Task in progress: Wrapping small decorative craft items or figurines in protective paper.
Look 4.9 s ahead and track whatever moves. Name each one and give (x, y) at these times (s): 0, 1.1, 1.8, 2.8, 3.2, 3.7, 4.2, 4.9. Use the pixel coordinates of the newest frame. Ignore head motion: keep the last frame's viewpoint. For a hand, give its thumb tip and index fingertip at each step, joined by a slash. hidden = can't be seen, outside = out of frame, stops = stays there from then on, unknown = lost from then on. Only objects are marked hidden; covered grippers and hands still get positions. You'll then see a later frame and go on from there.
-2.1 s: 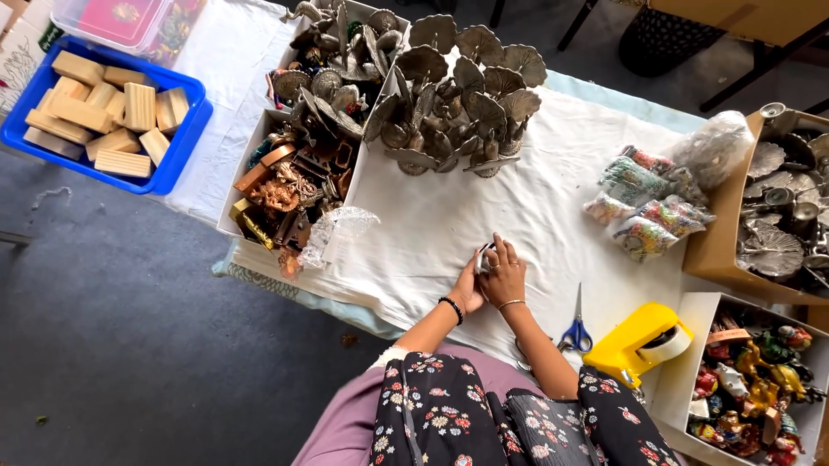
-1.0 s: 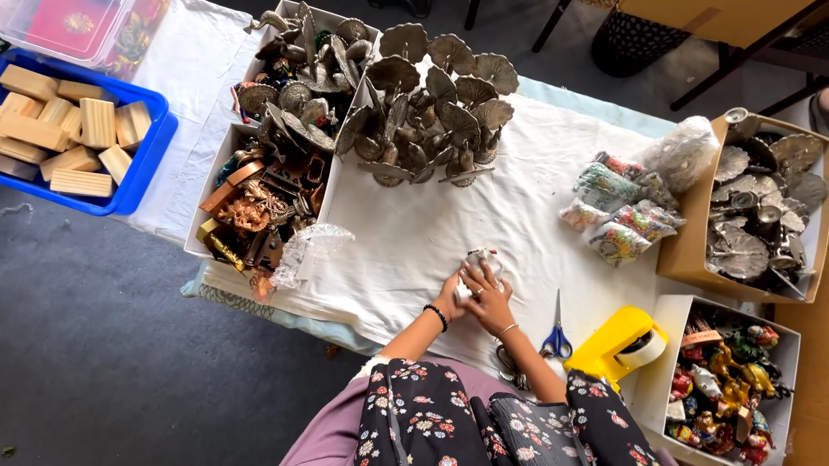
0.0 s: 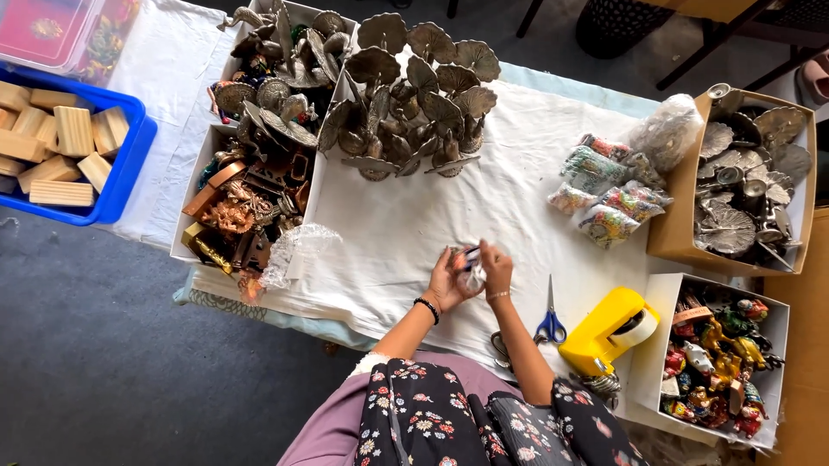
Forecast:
small red and black painted figurine: (465, 261) (474, 224) (455, 194) (453, 276) (454, 284) (456, 273) (461, 277) (454, 265)
small white cloth: (475, 276) (487, 247) (456, 225) (454, 267) (459, 278) (460, 278) (456, 288) (460, 269)
right hand: (491, 238)/(487, 257) (503, 221)/(487, 238) (446, 217)/(450, 190) (459, 243)/(477, 223) (462, 246)/(478, 226) (466, 244)/(465, 233) (460, 298)/(463, 277) (465, 263)/(470, 251)

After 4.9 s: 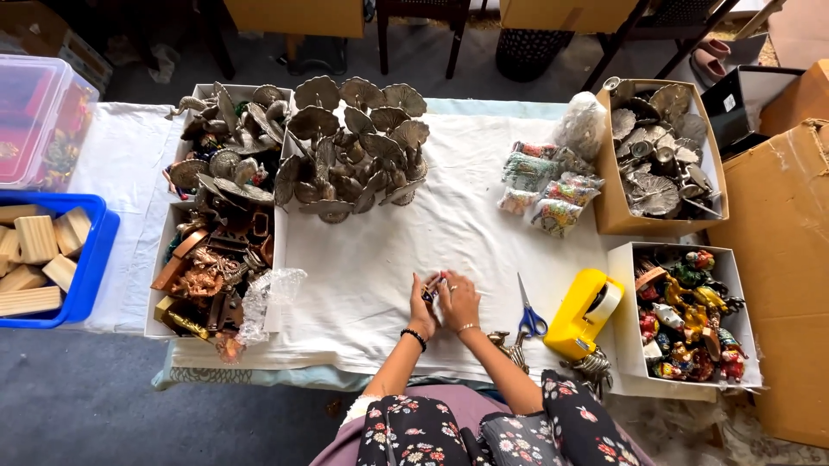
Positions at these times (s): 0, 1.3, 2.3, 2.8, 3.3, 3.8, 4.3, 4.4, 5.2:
small red and black painted figurine: (433, 287) hidden hidden (462, 274) (448, 280) (452, 257) (461, 258) (460, 264) (450, 285)
small white cloth: (438, 290) hidden (458, 264) (459, 266) (449, 274) (463, 260) (486, 261) (486, 264) (452, 269)
left hand: (413, 274)/(439, 272) (453, 288)/(428, 248) (461, 284)/(458, 283) (442, 267)/(453, 269) (454, 280)/(453, 268) (448, 260)/(443, 253) (445, 249)/(455, 244) (448, 255)/(456, 249) (451, 289)/(440, 247)
right hand: (442, 283)/(444, 270) (432, 256)/(437, 250) (457, 264)/(462, 252) (470, 236)/(474, 247) (448, 256)/(451, 248) (466, 226)/(465, 240) (495, 226)/(496, 250) (493, 227)/(495, 251) (445, 264)/(457, 270)

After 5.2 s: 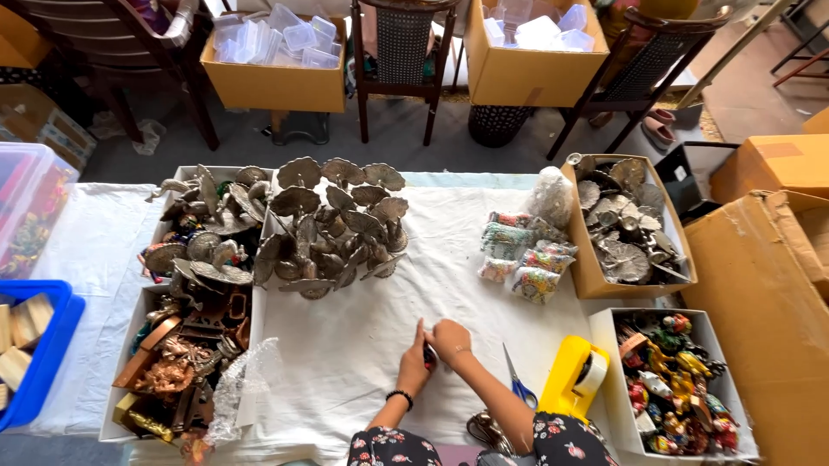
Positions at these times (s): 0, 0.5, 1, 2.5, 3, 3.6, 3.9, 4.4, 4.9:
small red and black painted figurine: (429, 355) (412, 342) (416, 335) (415, 340) (429, 341) (425, 342) (423, 342) (421, 346) (414, 353)
small white cloth: (430, 338) (424, 334) (417, 330) (446, 323) (474, 291) (443, 310) (429, 318) (428, 323) (422, 357)
left hand: (430, 359)/(418, 316) (423, 337)/(415, 314) (429, 339)/(427, 338) (428, 348)/(425, 341) (417, 329)/(429, 332) (408, 331)/(421, 331) (409, 328)/(424, 333) (404, 331)/(423, 339) (401, 335)/(421, 339)
right hand: (424, 332)/(436, 338) (415, 328)/(414, 326) (412, 311)/(418, 320) (435, 326)/(443, 315) (454, 315)/(463, 308) (410, 323)/(409, 318) (431, 321)/(429, 305) (427, 321)/(430, 301) (426, 335)/(426, 313)

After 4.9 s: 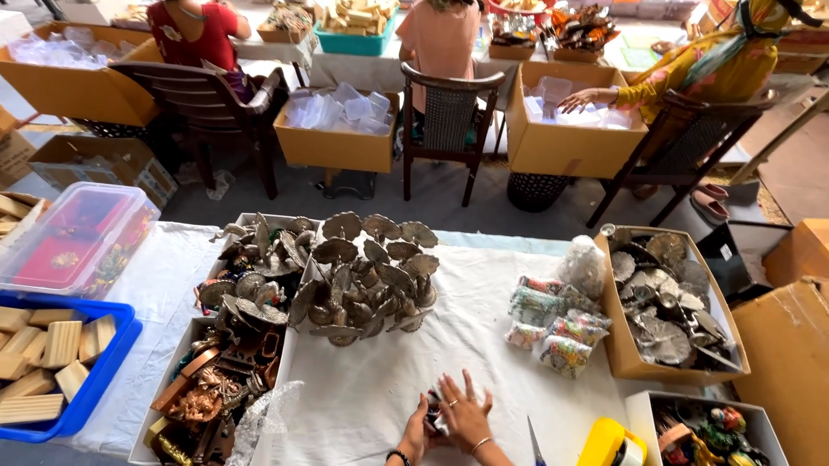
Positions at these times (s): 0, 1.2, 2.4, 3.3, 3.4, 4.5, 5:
small red and black painted figurine: (435, 412) (435, 420) (438, 414) (446, 423) (451, 424) (482, 349) (474, 353)
small white cloth: (443, 417) hidden (451, 412) (443, 434) (446, 435) (484, 364) (480, 365)
left hand: (424, 390)/(444, 397) (428, 395)/(444, 408) (429, 396)/(443, 408) (443, 405)/(449, 410) (448, 407)/(450, 415) (469, 336)/(479, 346) (466, 332)/(482, 344)
right hand: (449, 393)/(451, 370) (451, 409)/(450, 383) (445, 419)/(439, 398) (451, 449)/(446, 413) (450, 452)/(449, 416) (479, 363)/(483, 355) (486, 343)/(485, 350)

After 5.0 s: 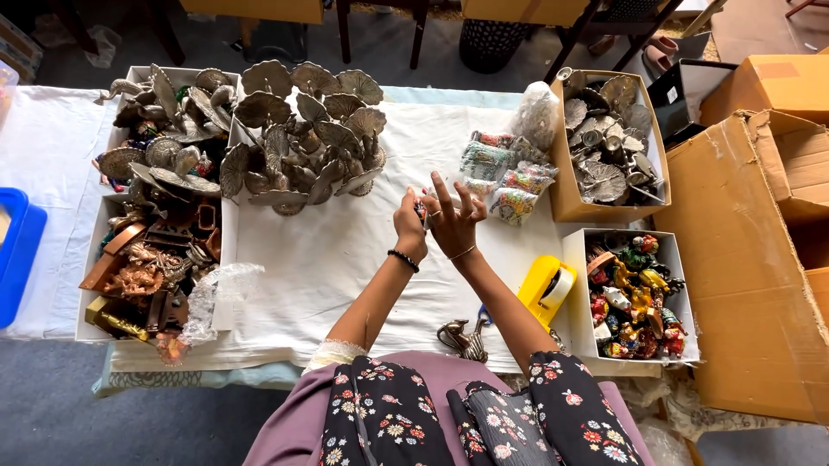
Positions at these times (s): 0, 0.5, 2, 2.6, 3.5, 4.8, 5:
small red and black painted figurine: (420, 210) (419, 210) (428, 222) (414, 226) hidden (398, 264) (405, 279)
small white cloth: (425, 217) hidden (437, 211) (421, 216) (421, 244) (414, 259) (419, 251)
left hand: (411, 189)/(428, 200) (408, 194)/(426, 194) (415, 198)/(420, 200) (413, 209)/(418, 214) (421, 220)/(414, 234) (401, 241)/(401, 247) (398, 248)/(417, 267)
right hand: (431, 195)/(430, 203) (426, 204)/(421, 195) (430, 231)/(438, 205) (419, 251)/(414, 215) (422, 254)/(414, 238) (406, 252)/(413, 259) (399, 250)/(420, 258)

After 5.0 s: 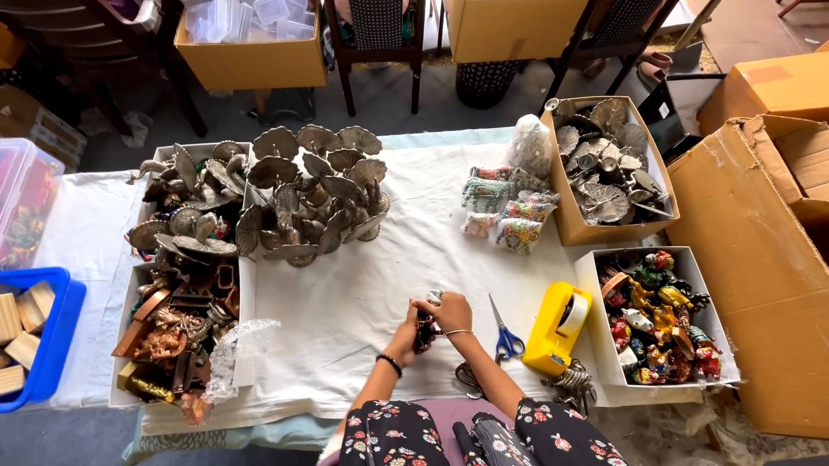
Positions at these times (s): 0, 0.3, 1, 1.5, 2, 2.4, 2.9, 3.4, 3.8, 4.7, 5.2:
small red and black painted figurine: (424, 330) (409, 307) (413, 327) (411, 324) (422, 291) (430, 307) (405, 307) (402, 310) (424, 317) (437, 345) (422, 372)
small white cloth: (434, 302) (410, 322) (420, 315) (446, 271) (433, 303) (443, 308) (416, 320) (419, 300) (436, 314) (435, 337) (433, 361)
left hand: (414, 300)/(434, 317) (405, 295)/(427, 297) (400, 301)/(432, 300) (401, 301)/(425, 291) (418, 285)/(418, 284) (423, 298)/(428, 304) (402, 301)/(406, 303) (409, 303)/(408, 307) (426, 325)/(425, 315) (426, 358)/(421, 353) (419, 355)/(427, 347)
right hand: (414, 302)/(437, 308) (421, 289)/(424, 282) (439, 302)/(433, 294) (443, 300)/(448, 286) (423, 291)/(427, 292) (424, 303)/(453, 313) (416, 329)/(417, 305) (423, 334)/(423, 298) (429, 327)/(438, 317) (438, 345)/(443, 341) (427, 386)/(434, 383)

